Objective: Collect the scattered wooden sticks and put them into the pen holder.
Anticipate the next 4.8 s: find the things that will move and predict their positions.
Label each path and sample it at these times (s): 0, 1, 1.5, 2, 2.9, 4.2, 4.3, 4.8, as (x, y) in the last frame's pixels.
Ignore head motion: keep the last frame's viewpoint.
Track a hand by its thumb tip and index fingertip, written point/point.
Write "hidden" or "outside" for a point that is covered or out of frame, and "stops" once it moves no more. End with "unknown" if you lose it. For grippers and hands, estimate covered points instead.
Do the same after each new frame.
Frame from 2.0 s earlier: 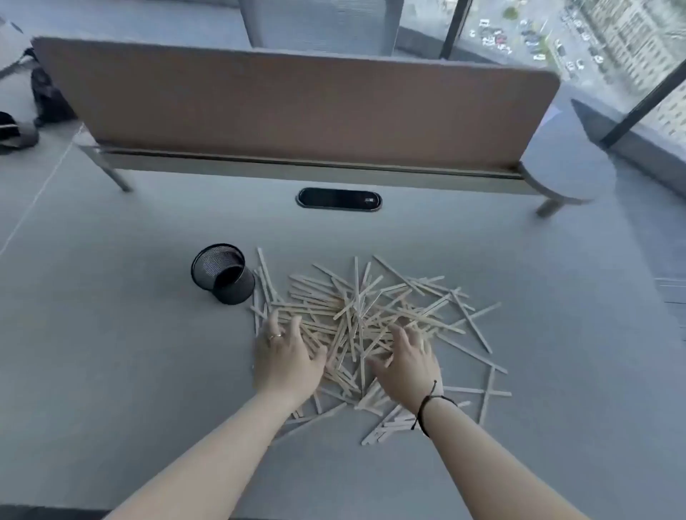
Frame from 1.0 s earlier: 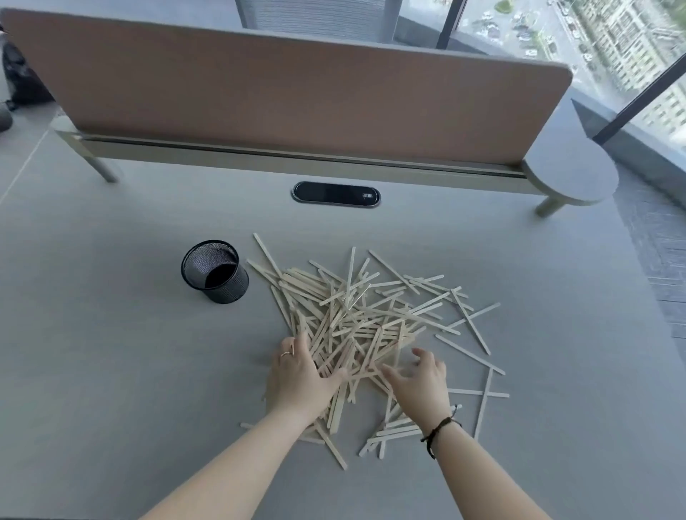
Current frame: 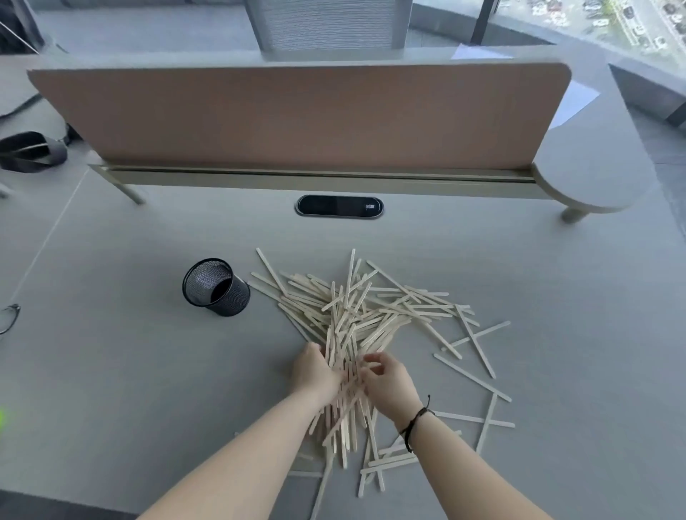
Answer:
bunch of wooden sticks: (330, 386) (284, 365) (283, 342) (293, 316) (282, 308) (239, 300) (235, 303) (233, 328)
bunch of wooden sticks: (356, 391) (348, 388) (357, 384) (367, 392) (364, 393) (301, 299) (306, 298) (312, 314)
left hand: (342, 369)/(324, 357) (289, 353)/(288, 357) (306, 331)/(282, 355) (304, 317)/(290, 345) (295, 315)/(287, 353) (252, 292)/(244, 326) (251, 291)/(235, 323) (245, 305)/(245, 329)
right hand: (363, 369)/(361, 362) (324, 338)/(378, 342) (356, 361)/(372, 350) (349, 358)/(354, 360) (335, 359)/(350, 377) (266, 297)/(272, 321) (270, 295)/(268, 321) (267, 308)/(276, 327)

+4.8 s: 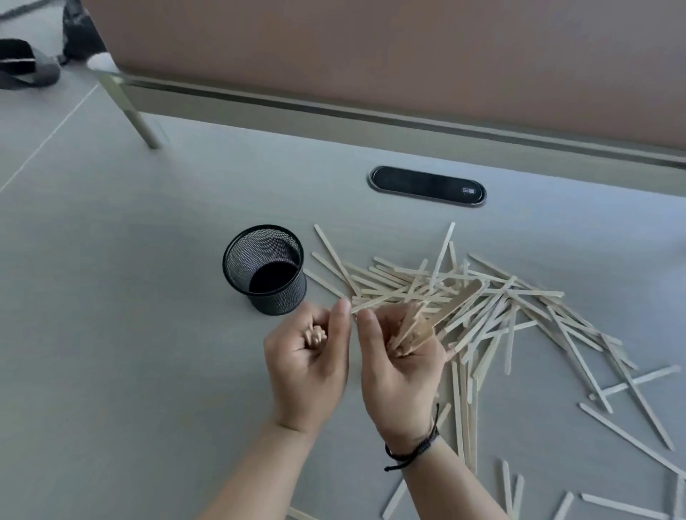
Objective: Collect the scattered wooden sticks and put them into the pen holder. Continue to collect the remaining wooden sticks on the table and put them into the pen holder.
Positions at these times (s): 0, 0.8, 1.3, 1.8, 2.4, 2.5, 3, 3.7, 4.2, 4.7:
bunch of wooden sticks: (315, 337) (154, 183) (248, 250) stops
bunch of wooden sticks: (418, 326) (335, 172) (275, 246) stops
bunch of wooden sticks: hidden hidden hidden hidden hidden hidden hidden hidden (576, 407) (573, 426)
left hand: (342, 300)/(332, 341) (171, 114)/(211, 223) (244, 203)/(232, 201) (357, 319)/(360, 274) (444, 386)/(392, 313) (458, 405)/(410, 323) (457, 499)/(425, 361) (452, 471)/(421, 350) (481, 467)/(443, 346) (480, 422)/(472, 343)
right hand: (371, 309)/(380, 343) (312, 77)/(303, 176) (257, 184)/(261, 189) (346, 281)/(337, 245) (418, 334)/(403, 316) (445, 308)/(436, 288) (469, 301)/(470, 263) (499, 336)/(497, 300) (551, 424)/(557, 334) (546, 492)/(544, 354)

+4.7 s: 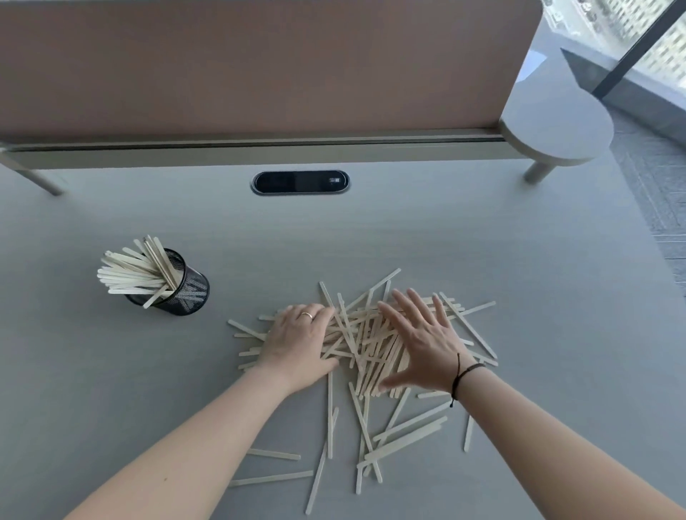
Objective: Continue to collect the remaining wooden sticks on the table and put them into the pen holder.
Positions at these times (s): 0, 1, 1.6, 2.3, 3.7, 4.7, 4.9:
bunch of wooden sticks: (300, 341) (296, 331) (290, 321) (294, 304) (277, 273) (291, 267) (284, 264)
bunch of wooden sticks: (397, 343) (385, 319) (381, 304) (373, 296) (350, 282) (326, 261) (324, 260)
left hand: (341, 356)/(334, 302) (317, 324)/(334, 313) (301, 315)/(313, 307) (312, 297)/(301, 293) (290, 268)/(272, 301) (321, 267)/(302, 299) (312, 263)/(306, 292)
right hand: (377, 389)/(380, 299) (363, 327)/(376, 314) (358, 315)/(382, 303) (359, 298)/(377, 300) (342, 283)/(358, 295) (310, 267)/(327, 282) (310, 271)/(314, 281)

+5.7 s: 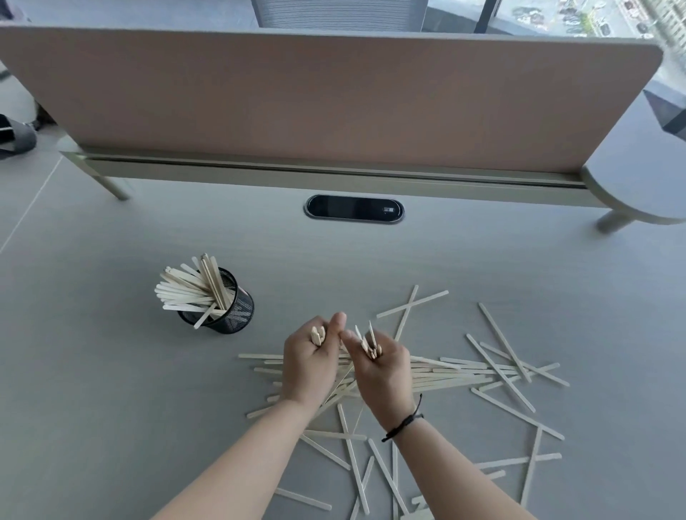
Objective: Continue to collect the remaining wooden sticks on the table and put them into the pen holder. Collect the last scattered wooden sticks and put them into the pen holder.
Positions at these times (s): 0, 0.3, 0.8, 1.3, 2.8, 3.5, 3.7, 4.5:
bunch of wooden sticks: (317, 337) (323, 337) (285, 307) (117, 253) (195, 286) (200, 284) (202, 287) (198, 293)
bunch of wooden sticks: (370, 345) (379, 339) (363, 287) (182, 179) (210, 291) stops
left hand: (339, 309)/(333, 343) (347, 314)/(333, 350) (305, 288)/(284, 331) (103, 208)/(132, 262) (223, 304)/(164, 248) (212, 275)/(173, 235) (211, 266)/(184, 238) (346, 421)/(355, 322)
right hand: (343, 330)/(374, 362) (358, 325)/(380, 357) (332, 270)/(351, 312) (121, 135)/(181, 208) (211, 258)/(206, 250) (238, 239)/(231, 258) (275, 284)/(270, 293) (410, 318)/(398, 292)

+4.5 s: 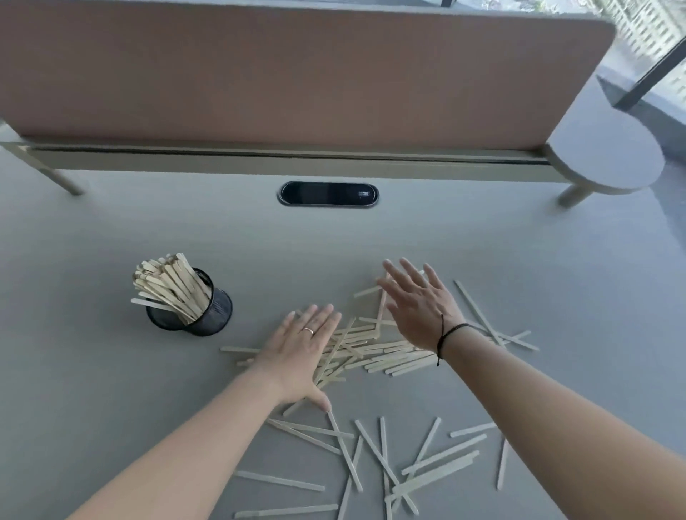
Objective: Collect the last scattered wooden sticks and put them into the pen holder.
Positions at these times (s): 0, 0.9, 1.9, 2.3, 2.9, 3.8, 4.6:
bunch of wooden sticks: hidden (326, 367) (300, 407) (300, 410) (314, 407) (313, 386) (314, 371)
bunch of wooden sticks: hidden (447, 356) (416, 403) (404, 408) (411, 402) (400, 385) (406, 369)
left hand: (334, 404)/(337, 307) (313, 469)/(318, 340) (312, 518)/(325, 390) (327, 436)/(321, 374) (317, 467)/(280, 360) (366, 414)/(340, 347) (327, 386)/(341, 375)
right hand: (391, 299)/(378, 274) (451, 388)/(467, 313) (411, 519)/(384, 382) (373, 452)/(373, 371) (454, 419)/(506, 360) (371, 421)/(376, 344) (387, 387)/(391, 355)

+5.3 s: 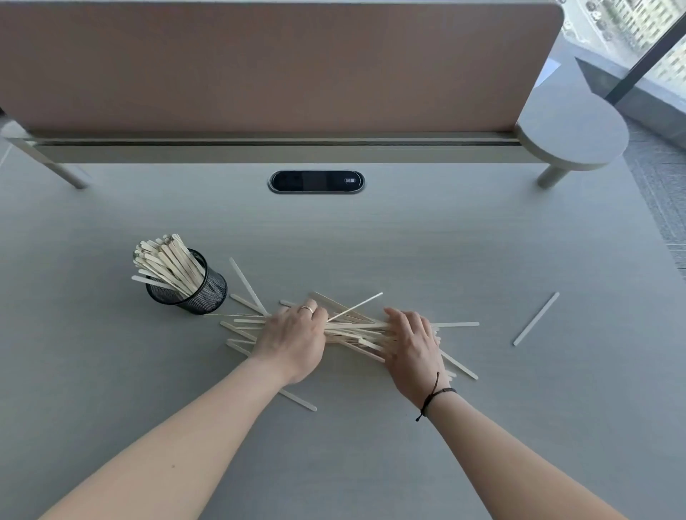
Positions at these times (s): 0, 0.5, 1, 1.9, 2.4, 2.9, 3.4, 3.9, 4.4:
bunch of wooden sticks: (305, 327) (322, 323) (328, 313) (315, 308) (277, 301) (291, 317) (299, 305) (280, 299) (308, 308)
bunch of wooden sticks: (391, 341) (386, 339) (385, 337) (385, 337) (382, 335) (386, 333) (379, 320) (366, 308) (378, 292)
left hand: (303, 337)/(308, 336) (321, 326)/(313, 330) (335, 321)/(312, 329) (331, 300)/(305, 319) (295, 276)/(302, 317) (311, 301)/(316, 341) (322, 293)/(295, 334) (305, 285)/(288, 330) (334, 298)/(302, 339)
right hand: (381, 352)/(386, 313) (360, 348)/(381, 311) (366, 326)/(375, 288) (333, 262)/(311, 266) (357, 354)/(368, 315) (362, 336)/(371, 327) (365, 314)/(371, 320) (349, 307)/(371, 307) (351, 274)/(370, 314)

